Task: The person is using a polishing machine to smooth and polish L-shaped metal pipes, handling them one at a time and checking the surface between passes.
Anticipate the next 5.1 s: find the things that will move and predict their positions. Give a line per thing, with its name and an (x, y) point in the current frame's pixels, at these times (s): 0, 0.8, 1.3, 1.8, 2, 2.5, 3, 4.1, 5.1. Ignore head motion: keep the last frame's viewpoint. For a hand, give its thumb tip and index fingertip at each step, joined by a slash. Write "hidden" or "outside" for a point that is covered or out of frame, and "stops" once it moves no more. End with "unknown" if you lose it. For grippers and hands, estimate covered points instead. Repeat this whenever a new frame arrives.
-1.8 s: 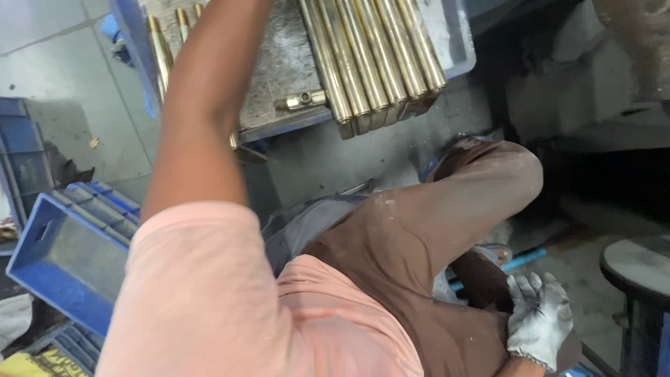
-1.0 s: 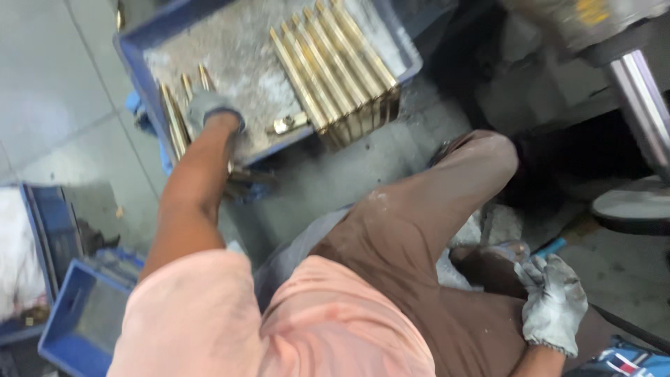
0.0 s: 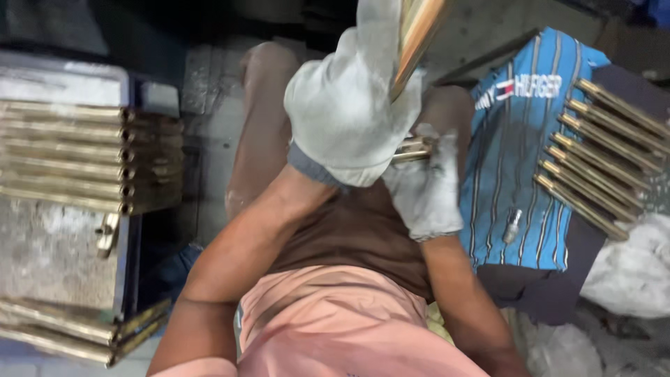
L-shaped brass pipe: (403, 89) (511, 190) (503, 160) (481, 57) (469, 52) (442, 45) (447, 52) (470, 69) (468, 71)
left hand: (428, 81)/(408, 1) (389, 95)/(397, 129) (386, 92)/(394, 73) (380, 24)/(382, 17) (371, 30)/(372, 31) (368, 17)/(373, 15) (377, 12)/(384, 11) (392, 83)/(399, 54) (392, 24)/(399, 62)
right hand: (460, 133)/(421, 124) (430, 165)/(394, 169) (516, 169)/(474, 136) (436, 70)/(448, 55) (429, 65)/(438, 55) (454, 34)/(452, 23) (468, 46)/(474, 35) (495, 42)/(498, 42) (488, 32)/(489, 35)

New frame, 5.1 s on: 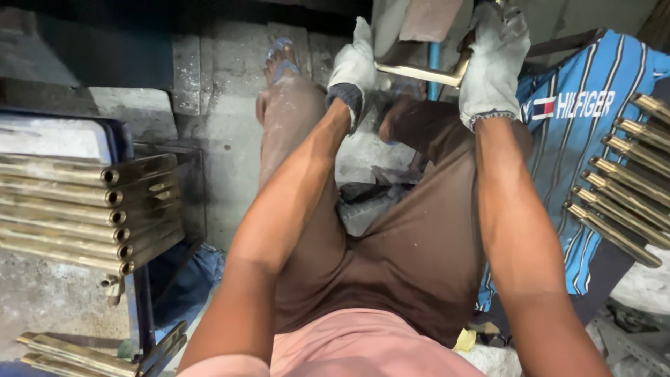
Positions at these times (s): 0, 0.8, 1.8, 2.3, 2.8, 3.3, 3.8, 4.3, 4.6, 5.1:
L-shaped brass pipe: (462, 68) (505, 249) (489, 135) (440, 71) (485, 202) (478, 148) (462, 172) (460, 126) (465, 118) (441, 100)
left hand: (359, 14)/(378, 55) (346, 84)/(386, 101) (378, 72)/(399, 90) (391, 97)/(382, 78) (383, 99)/(400, 106) (372, 72)/(387, 79) (377, 93)/(386, 88) (371, 53)/(400, 64) (377, 53)/(399, 62) (335, 51)/(367, 63)
right hand: (485, 10)/(487, 10) (442, 230)/(449, 213) (452, 130)/(457, 127) (402, 71)/(414, 77) (446, 203)/(445, 191) (441, 149)/(445, 139) (439, 167)/(428, 157) (475, 105)/(465, 118) (486, 86)/(457, 97) (458, 72)/(435, 82)

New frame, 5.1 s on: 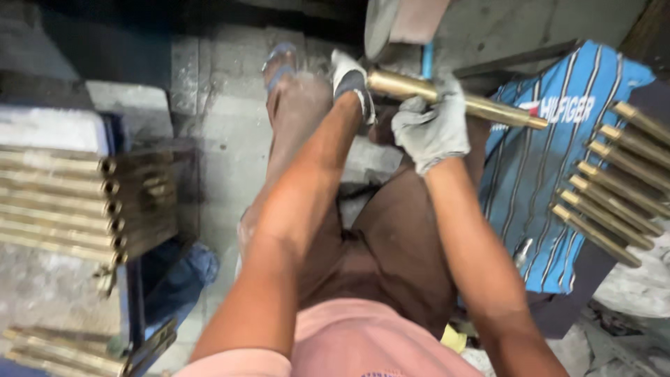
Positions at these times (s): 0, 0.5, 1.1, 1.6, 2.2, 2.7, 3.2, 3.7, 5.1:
L-shaped brass pipe: (434, 95) (451, 209) (440, 95) (417, 202) (365, 222) (326, 135) (332, 98) (319, 90) (376, 155)
left hand: (335, 49)/(365, 61) (349, 72)/(401, 61) (329, 42)/(361, 52) (400, 194)/(400, 149) (318, 225)/(317, 206) (283, 149)/(260, 139) (283, 115)/(264, 102) (285, 110)/(248, 106) (321, 55)/(385, 71)
right hand: (450, 68)/(428, 77) (480, 208)/(445, 198) (447, 64)/(428, 73) (463, 161)/(426, 167) (485, 177)/(438, 199) (403, 50)/(363, 49) (417, 49)/(371, 40) (396, 57)/(345, 48) (345, 158)/(355, 156)

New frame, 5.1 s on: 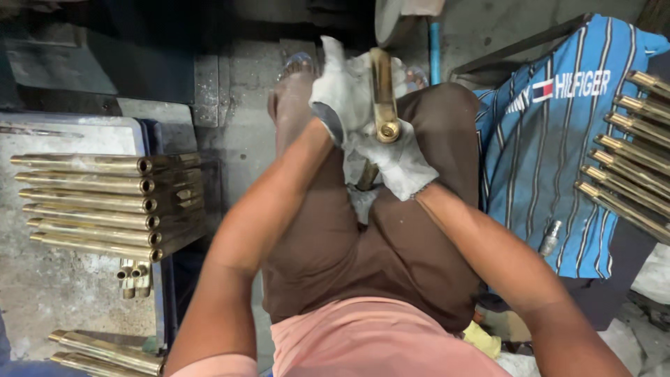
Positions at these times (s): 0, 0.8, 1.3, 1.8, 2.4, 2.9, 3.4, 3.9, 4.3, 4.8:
L-shaped brass pipe: (384, 136) (394, 128) (396, 124) (401, 112) (394, 109) (372, 134) (410, 216) (389, 127) (385, 120) (393, 121)
left hand: (323, 43)/(387, 54) (338, 52)/(374, 91) (383, 142)/(346, 113) (381, 94)/(369, 79) (377, 97)/(369, 81) (368, 84)/(357, 63) (244, 168)/(309, 150) (255, 104)/(304, 87) (274, 83)/(305, 66) (320, 104)/(340, 98)
right hand: (354, 140)/(364, 138) (367, 130)/(375, 128) (367, 125)/(377, 119) (369, 111)/(379, 103) (364, 108)/(372, 103) (357, 112)/(358, 109) (385, 217)/(380, 210) (369, 103)/(368, 94) (367, 90)/(365, 88) (382, 134)/(382, 129)

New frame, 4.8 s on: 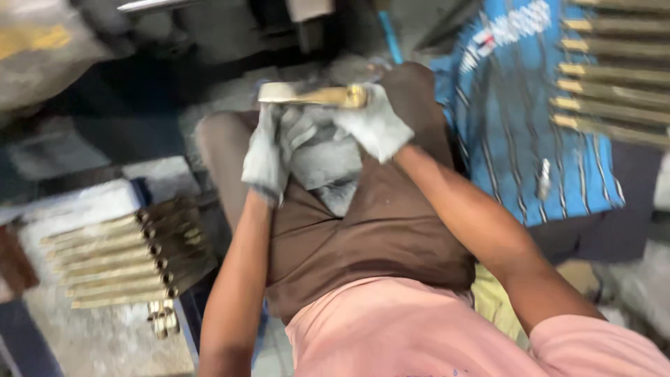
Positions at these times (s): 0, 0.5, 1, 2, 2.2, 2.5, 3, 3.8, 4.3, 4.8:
L-shaped brass pipe: (340, 97) (328, 182) (314, 176) (316, 191) (322, 190) (294, 177) (274, 73) (272, 67) (327, 98) (389, 57)
small steel pin tool: (543, 179) (557, 174) (573, 168) (409, 180) hidden hidden hidden (348, 57) (436, 87) (459, 62)
left hand: (267, 98)/(290, 92) (296, 198)/(296, 184) (265, 183)/(266, 171) (262, 175)/(242, 196) (268, 166)/(253, 182) (164, 193)/(153, 199) (117, 60)/(160, 71) (168, 52)/(171, 62) (176, 71)/(199, 59) (283, 45)/(290, 35)
right hand: (331, 111)/(333, 108) (466, 157)/(495, 129) (581, 173)/(589, 176) (423, 174)/(411, 170) (402, 196)/(399, 184) (407, 175)/(402, 154) (343, 58)/(338, 48) (353, 43)/(347, 46) (441, 83)/(438, 77) (475, 48)/(483, 39)

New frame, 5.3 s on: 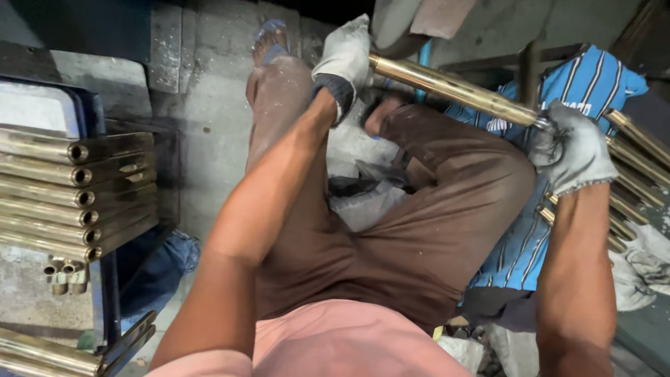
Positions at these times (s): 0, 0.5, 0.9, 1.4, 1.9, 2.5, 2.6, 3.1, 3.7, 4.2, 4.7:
L-shaped brass pipe: (466, 94) (484, 156) (457, 88) (356, 71) (456, 96) (370, 68) (417, 84) (378, 74) (466, 96) (355, 76) (426, 93)
small steel pin tool: (543, 124) hidden hidden hidden hidden hidden hidden (464, 92) (538, 124) (442, 88) (505, 114)
left hand: (367, 14)/(370, 5) (355, 68)/(372, 53) (346, 19)/(360, 15) (232, 4)/(254, 23) (354, 13)/(358, 10) (244, 1)/(258, 4) outside/(316, 2) (251, 4)/outside (359, 16)/(361, 13) (213, 14)/outside (319, 17)/(321, 15)
right hand: (561, 112)/(561, 119) (576, 190)/(576, 187) (555, 105)/(564, 102) (472, 79)/(472, 72) (552, 112)/(555, 105) (480, 78)/(488, 77) (519, 96)/(520, 96) (476, 81)/(479, 78) (551, 109)/(558, 109) (451, 68)/(462, 66) (532, 90)/(532, 86)

